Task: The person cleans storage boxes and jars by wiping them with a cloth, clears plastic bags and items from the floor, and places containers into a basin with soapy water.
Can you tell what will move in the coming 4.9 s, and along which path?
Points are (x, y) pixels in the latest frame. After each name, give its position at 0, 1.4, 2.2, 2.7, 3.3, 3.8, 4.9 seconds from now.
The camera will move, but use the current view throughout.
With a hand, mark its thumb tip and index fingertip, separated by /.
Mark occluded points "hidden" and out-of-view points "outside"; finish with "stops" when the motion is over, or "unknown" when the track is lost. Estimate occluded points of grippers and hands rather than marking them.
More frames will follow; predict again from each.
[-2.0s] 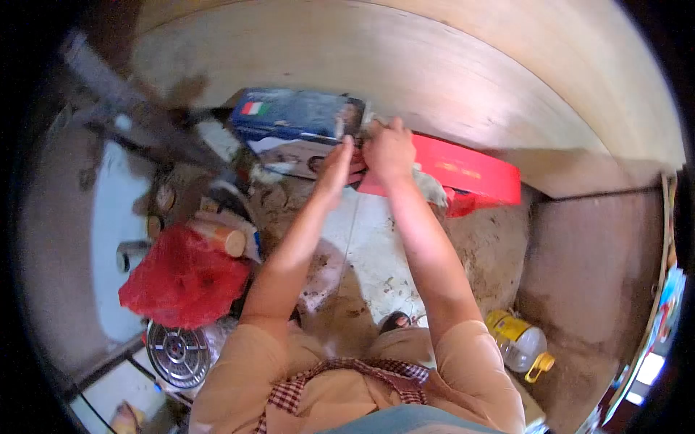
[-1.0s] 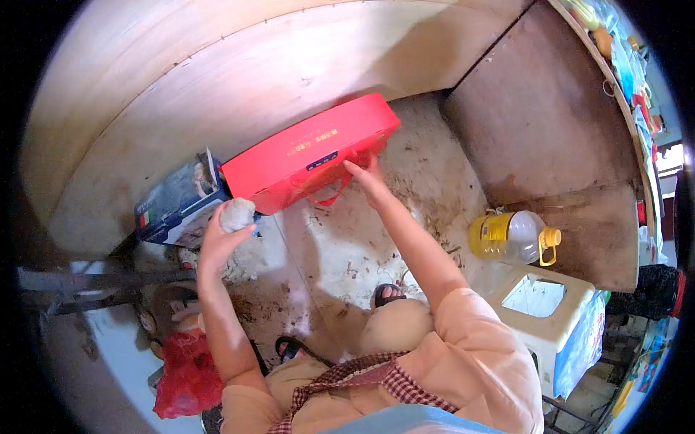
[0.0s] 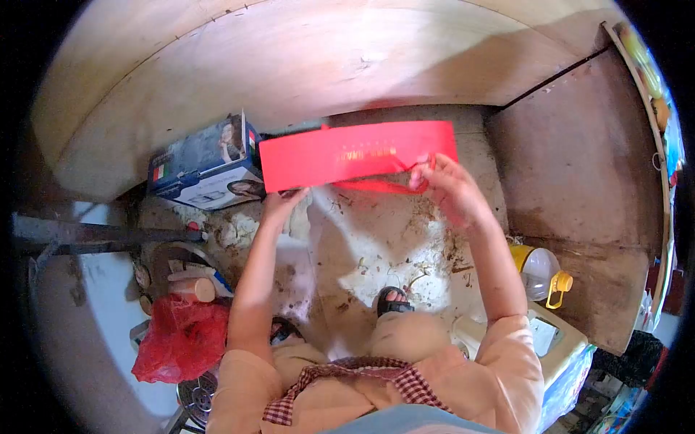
red gift box with handles: (358, 155) (343, 155) (328, 160) (339, 147) (394, 150) (487, 174) (488, 174)
grey-white cleaning cloth: (296, 215) (352, 210) (343, 212) (295, 219) (410, 208) (426, 234) (390, 259)
left hand: (307, 189)/(295, 175) (340, 174)/(354, 177) (332, 174)/(352, 177) (293, 170)/(311, 179) (386, 169)/(388, 165) (453, 220)/(444, 197) (415, 247)/(413, 232)
right hand: (425, 168)/(416, 163) (367, 128)/(359, 120) (392, 178)/(392, 162) (385, 157)/(393, 163) (448, 189)/(449, 190) (573, 160)/(573, 168) (499, 171)/(522, 139)

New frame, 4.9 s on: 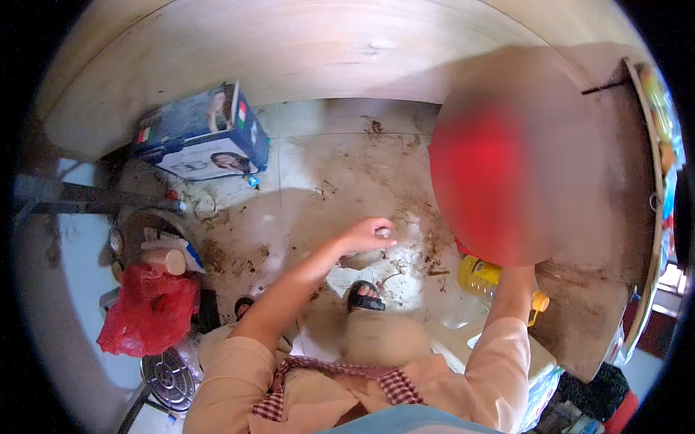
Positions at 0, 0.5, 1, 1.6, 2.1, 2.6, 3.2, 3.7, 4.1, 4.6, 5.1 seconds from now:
red gift box with handles: (480, 182) (499, 197) stops
blue cookware box: (203, 133) (203, 133) (200, 136) (292, 132) (354, 145) (334, 138) stops
grey-white cleaning cloth: (367, 253) (349, 229) (229, 144) (347, 163) (442, 162) (343, 129) (325, 116) (284, 129) (293, 126) (359, 118) (368, 134)
small blue wrapper: (253, 182) (253, 182) (253, 182) (253, 182) (253, 182) (253, 182) (253, 182) (284, 220) (287, 195) (375, 178) outside
left hand: (394, 245)/(394, 229) (365, 201)/(367, 192) (137, 136)/(125, 142) (222, 180)/(203, 171) (293, 205)/(259, 153) (294, 187)/(261, 137) (294, 182)/(262, 137) (283, 217)/(284, 214) (288, 210)/(284, 196) (324, 160)/(321, 135) (329, 141)/(324, 107)
right hand: (492, 181)/(520, 153) (442, 178)/(465, 154) (235, 119)/(249, 74) (356, 142)/(356, 123) (447, 150)/(466, 136) (303, 115)/(323, 96) (322, 124)/(327, 104) (298, 133)/(313, 100) (311, 146)/(315, 113) (389, 171)/(382, 168) outside

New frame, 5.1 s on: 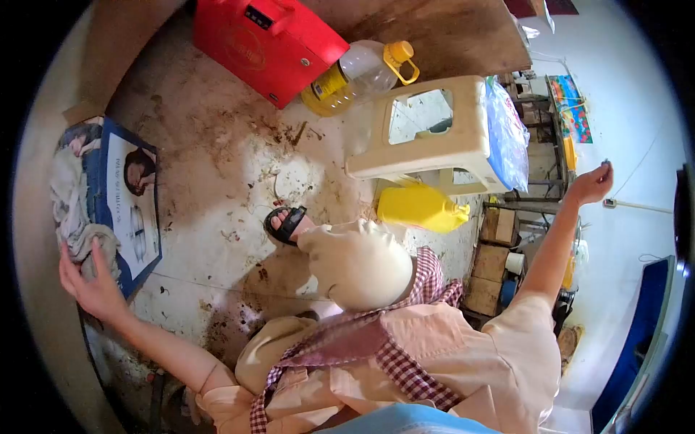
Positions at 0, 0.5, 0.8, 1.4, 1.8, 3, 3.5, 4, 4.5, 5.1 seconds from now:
blue cookware box: (109, 201) (109, 201) (115, 194) (123, 168) (126, 164) (132, 255) (139, 257) (131, 251) (137, 253) (146, 239)
grey-white cleaning cloth: (78, 212) (59, 280) (68, 229) (67, 180) (93, 138) (113, 229) (98, 235) (87, 167) (104, 233) (98, 214)
left hand: (91, 240)/(63, 238) (120, 295)/(67, 312) (123, 277)/(78, 305) (127, 264)/(77, 293) (126, 266)/(77, 293) (139, 310)/(87, 304) (143, 308)/(91, 298) (142, 308)/(89, 307) (145, 298)/(92, 300) (152, 296)/(99, 288)
right hand: (601, 160)/(607, 159) (107, 227)/(58, 204) (74, 247)/(63, 229) (65, 212)/(61, 190) (80, 129)/(87, 102) (112, 271)/(99, 248) (115, 285)/(94, 278) (97, 170)/(84, 145) (111, 254)/(103, 241) (99, 216)/(91, 208)

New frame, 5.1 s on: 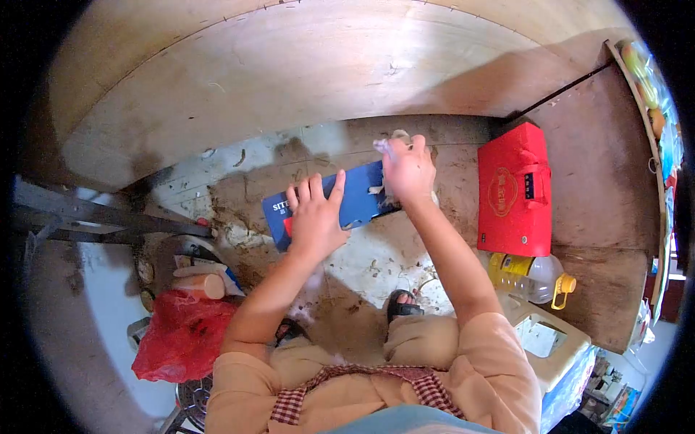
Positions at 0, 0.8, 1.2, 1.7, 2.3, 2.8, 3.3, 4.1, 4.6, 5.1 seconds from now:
blue cookware box: (347, 197) (324, 185) (329, 184) (324, 185) (324, 190) (328, 189) (323, 191) (323, 186) stops
grey-white cleaning cloth: (400, 161) (403, 196) (397, 197) (397, 203) (391, 208) (393, 210) (385, 205) (392, 201) (390, 207) (389, 208)
left hand: (344, 224)/(341, 172) (329, 213)/(304, 160) (347, 204)/(316, 150) (359, 191)/(333, 148) (341, 199)/(334, 146) (330, 201)/(328, 153) (318, 153)/(318, 145) (322, 147)/(325, 134) (337, 202)/(348, 161) (344, 196)/(352, 159)
right hand: (390, 159)/(393, 149) (401, 198)/(408, 177) (390, 198)/(405, 155) (388, 207)/(411, 157) (380, 211)/(402, 157) (383, 215)/(403, 161) (382, 215)/(385, 174) (388, 208)/(384, 169) (387, 216)/(394, 178) (385, 217)/(394, 175)

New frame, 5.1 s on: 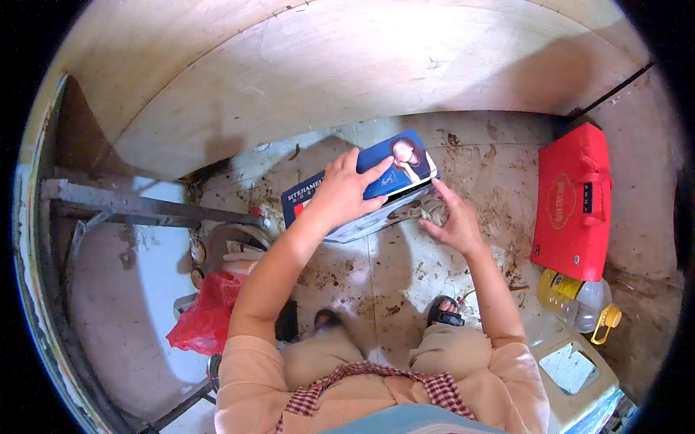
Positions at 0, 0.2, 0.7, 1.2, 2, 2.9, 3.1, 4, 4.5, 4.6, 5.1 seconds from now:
blue cookware box: (364, 186) (361, 186) (363, 187) (361, 186) (355, 189) (354, 189) (355, 190) (357, 195) (354, 194) (367, 186) (359, 200)
grey-white cleaning cloth: (429, 214) (429, 213) (424, 207) (422, 210) (421, 206) (420, 207) (419, 208) (417, 205) (387, 211) (393, 199) (423, 165)
left hand: (381, 199)/(390, 160) (380, 204)/(399, 175) (323, 221)/(339, 195) (342, 227)/(336, 199) (394, 198)/(397, 172) (306, 238)/(310, 216) (320, 243)/(312, 216) (387, 211)/(383, 190) (345, 231)/(319, 180) (345, 238)/(321, 190) (350, 237)/(321, 190)
right hand: (425, 222)/(435, 178) (423, 217)/(435, 172) (423, 217)/(428, 169) (424, 219)/(424, 174) (424, 211)/(425, 172) (424, 204)/(421, 172) (422, 205)/(419, 172) (424, 198)/(423, 170) (353, 208)/(355, 187) (344, 218)/(343, 201) (387, 166)/(393, 158)

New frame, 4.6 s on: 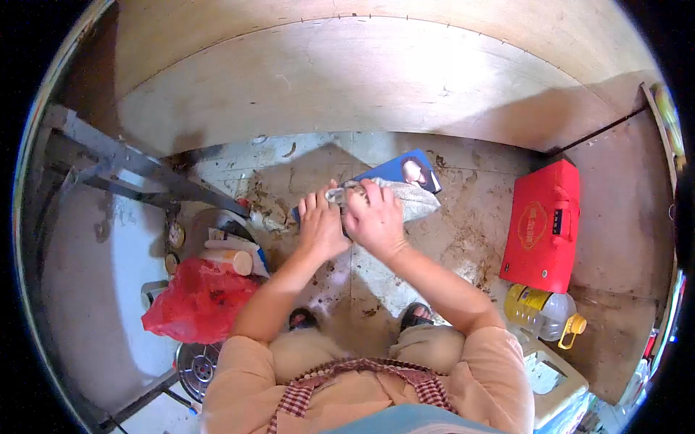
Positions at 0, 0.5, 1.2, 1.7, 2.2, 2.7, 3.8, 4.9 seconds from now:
blue cookware box: (375, 187) (366, 198) (375, 196) (348, 211) (348, 206) (358, 200) (382, 197) (354, 245)
grey-white cleaning cloth: (400, 200) (424, 176) (471, 156) (398, 161) (367, 182) (409, 159) (428, 216) (415, 238)
left hand: (347, 232)/(332, 184) (351, 231)/(333, 184) (356, 239)/(330, 192) (327, 263)/(291, 201) (336, 250)/(293, 198) (335, 249)/(291, 198) (372, 217)/(377, 161) (332, 291)/(365, 270)
right hand: (352, 212)/(354, 196) (393, 173)/(399, 166) (473, 141)/(473, 139) (384, 173)/(400, 152) (362, 188)/(364, 172) (401, 164)/(405, 148) (440, 198)/(430, 197) (417, 218)/(416, 218)

